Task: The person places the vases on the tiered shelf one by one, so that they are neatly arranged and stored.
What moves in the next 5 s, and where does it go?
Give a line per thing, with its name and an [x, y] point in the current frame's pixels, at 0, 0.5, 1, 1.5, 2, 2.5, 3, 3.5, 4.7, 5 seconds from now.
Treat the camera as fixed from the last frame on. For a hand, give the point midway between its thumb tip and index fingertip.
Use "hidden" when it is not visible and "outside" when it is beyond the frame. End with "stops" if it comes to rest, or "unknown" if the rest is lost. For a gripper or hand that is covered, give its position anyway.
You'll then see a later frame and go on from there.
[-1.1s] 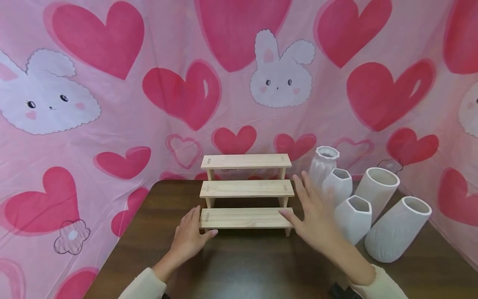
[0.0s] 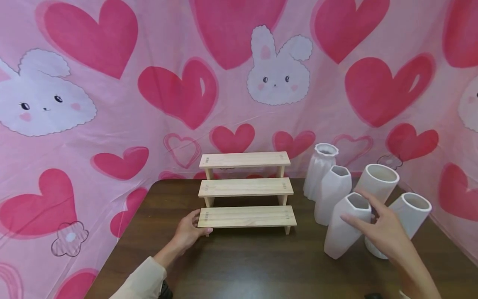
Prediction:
white faceted vase: [346, 226] [344, 226] [334, 224] [308, 218] [275, 209] [245, 196] [233, 193] [229, 193] stops
right hand: [353, 204] [352, 205] [342, 201] [313, 195] [274, 188] [238, 176] [224, 173] [219, 172] [277, 175] [301, 178]

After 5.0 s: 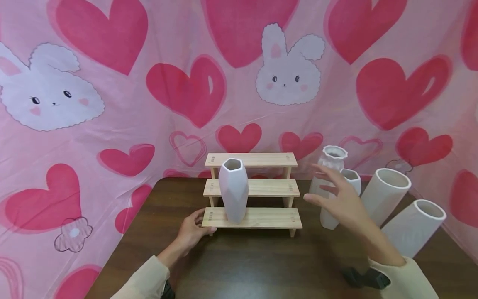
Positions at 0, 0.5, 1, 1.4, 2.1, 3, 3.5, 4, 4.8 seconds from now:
white tapered round vase: [409, 232] [409, 232] [409, 232] [406, 232] [406, 233] [386, 226] [363, 218] [336, 208] [288, 196]
right hand: [309, 180] [377, 177] [435, 200] [422, 213] [427, 214] [406, 213] [380, 204] [348, 196] [291, 181]

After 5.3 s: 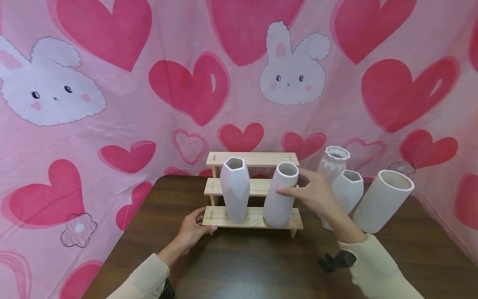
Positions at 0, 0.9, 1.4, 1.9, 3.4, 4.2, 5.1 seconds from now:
white faceted vase: [346, 193] [346, 193] [346, 193] [346, 193] [347, 196] [339, 170] [312, 140]
right hand: [281, 181] [299, 176] [325, 167] [347, 170] [351, 172] [345, 143] [316, 112]

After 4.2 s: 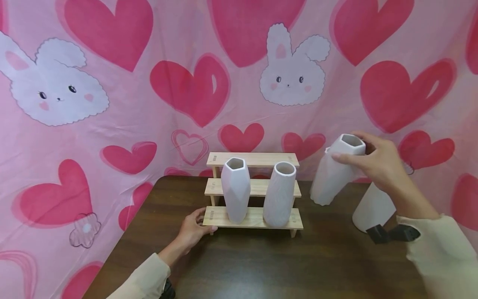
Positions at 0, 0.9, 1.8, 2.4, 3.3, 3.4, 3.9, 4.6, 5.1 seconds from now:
white faceted vase: [337, 169] [311, 139] [267, 142] [251, 152] [247, 155] stops
right hand: [344, 144] [315, 113] [263, 117] [246, 130] [239, 133] [239, 134] [244, 133] [301, 132] [338, 147]

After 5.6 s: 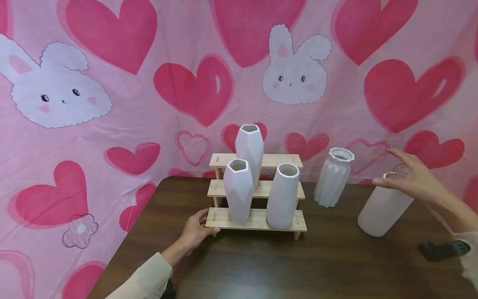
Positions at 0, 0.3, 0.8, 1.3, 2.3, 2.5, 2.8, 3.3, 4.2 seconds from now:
white wide cylindrical vase: [386, 206] [386, 206] [387, 205] [387, 205] [367, 183] [362, 176] [348, 170] [325, 161] [290, 155]
right hand: [385, 164] [399, 174] [401, 181] [399, 182] [379, 160] [373, 153] [361, 147] [330, 136] [287, 138]

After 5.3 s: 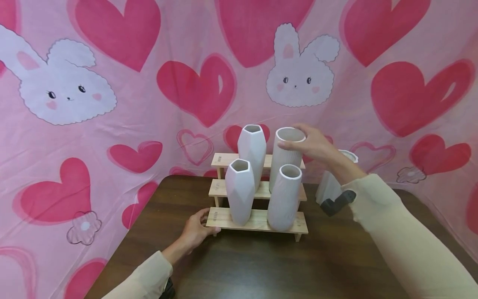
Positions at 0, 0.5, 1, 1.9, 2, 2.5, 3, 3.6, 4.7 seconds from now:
white ribbed vase with flared rim: [333, 182] [333, 182] [333, 182] [333, 182] [333, 182] [331, 180] [329, 181] [338, 178] [338, 141]
right hand: [285, 134] [304, 136] [331, 144] [347, 165] [346, 167] [343, 166] [343, 167] [352, 163] [362, 115]

